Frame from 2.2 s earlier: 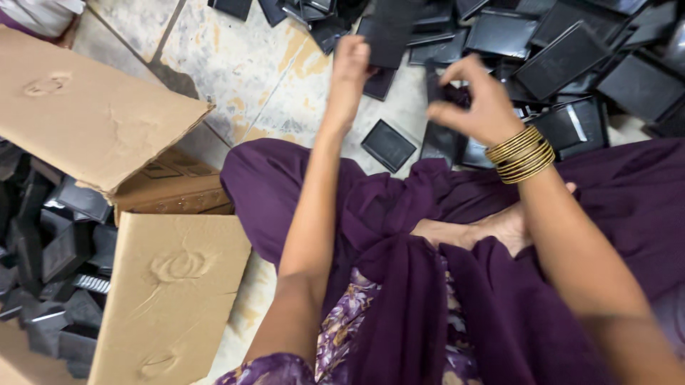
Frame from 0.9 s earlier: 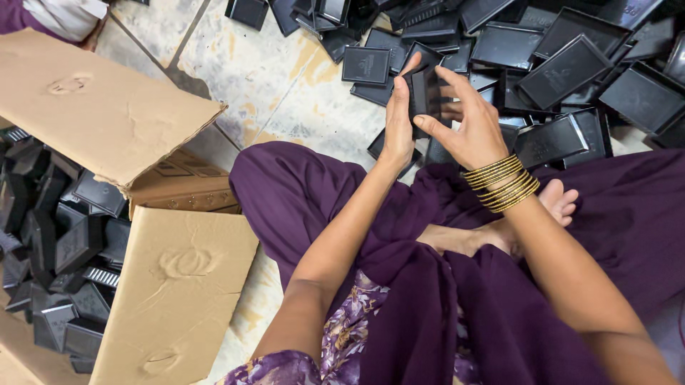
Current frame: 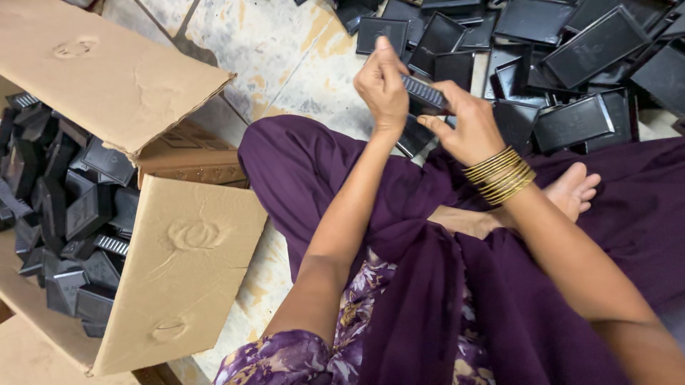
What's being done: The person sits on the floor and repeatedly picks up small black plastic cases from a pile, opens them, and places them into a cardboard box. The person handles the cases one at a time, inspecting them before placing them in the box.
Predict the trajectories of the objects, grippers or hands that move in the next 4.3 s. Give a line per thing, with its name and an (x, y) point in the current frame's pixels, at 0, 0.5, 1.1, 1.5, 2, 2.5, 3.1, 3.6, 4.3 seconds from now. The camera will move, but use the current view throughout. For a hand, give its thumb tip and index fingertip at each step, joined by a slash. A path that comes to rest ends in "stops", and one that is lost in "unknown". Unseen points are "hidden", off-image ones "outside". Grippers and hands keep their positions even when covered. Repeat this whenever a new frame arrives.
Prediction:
black plastic case: (422, 93) (204, 133) hidden hidden hidden hidden hidden hidden hidden
black plastic case: hidden hidden (600, 12) (488, 53) (467, 56) (459, 56) (458, 56) (449, 67) (66, 198)
left hand: (387, 42)/(402, 68) (188, 167)/(181, 149) (283, 47)/(286, 18) (455, 45)/(456, 18) (442, 42)/(454, 20) (437, 43)/(450, 12) (439, 46)/(453, 16) (444, 55)/(430, 64) (95, 225)/(95, 169)
right hand: (421, 119)/(429, 87) (500, 85)/(503, 45) (596, 49)/(652, 1) (482, 70)/(521, 23) (464, 79)/(490, 31) (456, 76)/(494, 21) (443, 92)/(478, 15) (456, 92)/(468, 69) (516, 56)/(522, 35)

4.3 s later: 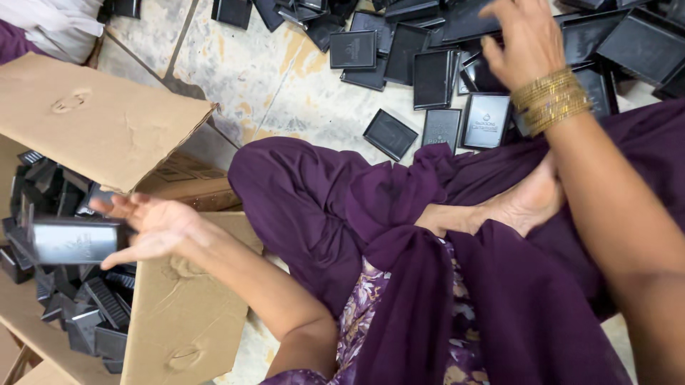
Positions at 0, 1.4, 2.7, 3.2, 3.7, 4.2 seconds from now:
black plastic case: (471, 19) (433, 45) (424, 51) (423, 57) (451, 28) (449, 56)
left hand: (104, 263)/(99, 211) (394, 32)/(414, 7) (399, 35)/(405, 6) (399, 40)/(405, 12) (440, 18)/outside (427, 23)/(423, 26)
right hand: (485, 47)/(486, 26) (442, 64)/(456, 15) (432, 76)/(446, 22) (427, 87)/(435, 32) (467, 52)/(472, 47) (459, 69)/(457, 60)

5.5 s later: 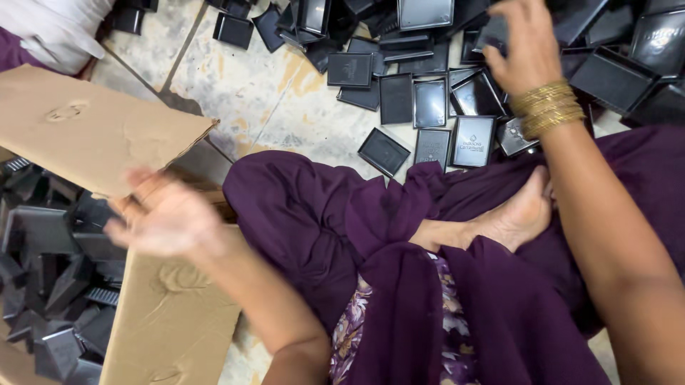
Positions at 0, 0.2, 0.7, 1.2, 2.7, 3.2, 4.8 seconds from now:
black plastic case: (396, 98) (396, 98) (396, 98) (376, 63) (407, 79) (366, 95) hidden
small black plastic case: (383, 152) (383, 152) (383, 152) (383, 152) (383, 152) (383, 152) (351, 87)
left hand: (107, 223)/(116, 192) (218, 111)/(223, 86) (397, 104)/(376, 96) (350, 61)/(356, 36) (382, 57)/(388, 63) (319, 90)/(312, 85) (319, 72)/(349, 50)
right hand: (493, 51)/(499, 25) (475, 37)/(477, 25) (486, 73)/(506, 48) (459, 69)/(486, 32) (404, 116)/(415, 55) (402, 126)/(400, 104) unknown

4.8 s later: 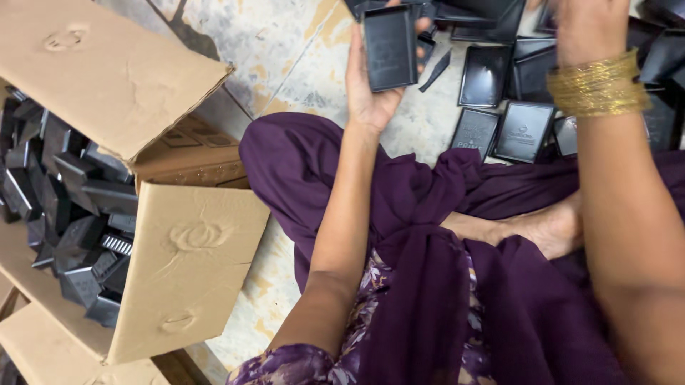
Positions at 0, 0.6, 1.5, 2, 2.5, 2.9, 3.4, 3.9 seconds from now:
small black plastic case: (390, 48) (442, 47) (440, 65) (418, 79) hidden hidden hidden hidden
black plastic case: (484, 75) (484, 75) (484, 75) (484, 75) (484, 75) (484, 75) (478, 48) (506, 30)
left hand: (355, 27)/(395, 1) (407, 31)/(430, 6) (408, 35)/(417, 37) (402, 54)/(395, 59) (87, 211)/(89, 171) (306, 55)/(289, 31) (401, 59)/outside (477, 14)/outside

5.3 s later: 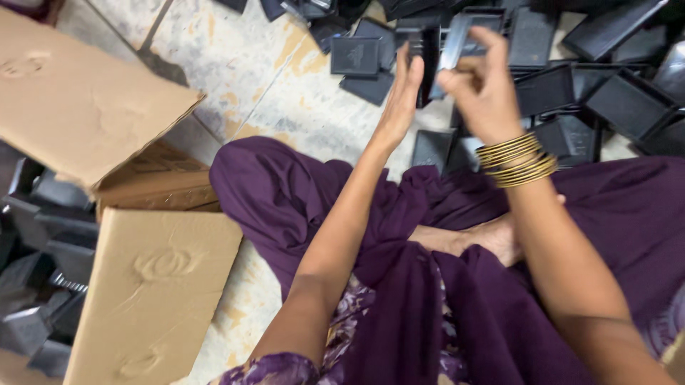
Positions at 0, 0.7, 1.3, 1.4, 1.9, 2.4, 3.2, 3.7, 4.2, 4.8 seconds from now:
black plastic case: (447, 56) (435, 67) (433, 76) (427, 73) (421, 91) hidden hidden hidden hidden hidden
black plastic case: hidden hidden hidden hidden hidden hidden (377, 67) (376, 74) (392, 68) (390, 69)
left hand: (410, 60)/(417, 40) (418, 56)/(426, 43) (412, 54)/(422, 50) (403, 51)/(413, 58) (410, 56)/(399, 72) (73, 216)/(83, 167) (339, 55)/(379, 42) (343, 57)/(369, 42) (366, 49)/(389, 31) (352, 49)/(374, 34)
right hand: (444, 79)/(476, 37) (428, 92)/(466, 26) (422, 105)/(450, 45) (426, 102)/(438, 64) (424, 107)/(428, 80) (457, 82)/(472, 61) (432, 42)/(442, 22) (418, 70)/(430, 54) (388, 93)/(410, 28) (388, 93)/(412, 26)

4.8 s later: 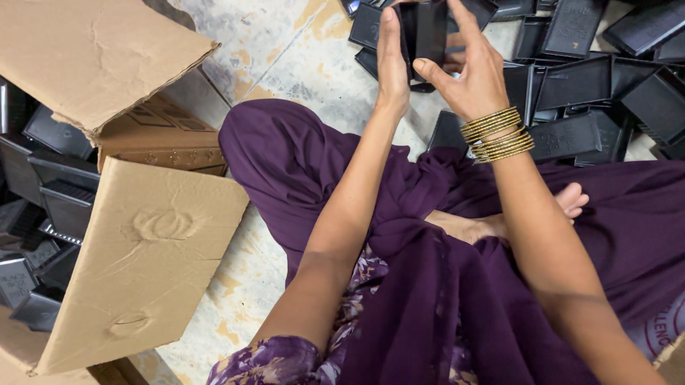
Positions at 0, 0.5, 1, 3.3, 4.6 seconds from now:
black plastic case: hidden hidden hidden (426, 47) (455, 62)
left hand: (383, 15)/(408, 2) (401, 21)/(426, 8) (389, 22)/(390, 8) (398, 8)/outside (424, 26)/(449, 5)
right hand: (419, 66)/outside (412, 80)/(448, 4) (415, 80)/(425, 53) outside (437, 102)/(472, 33)

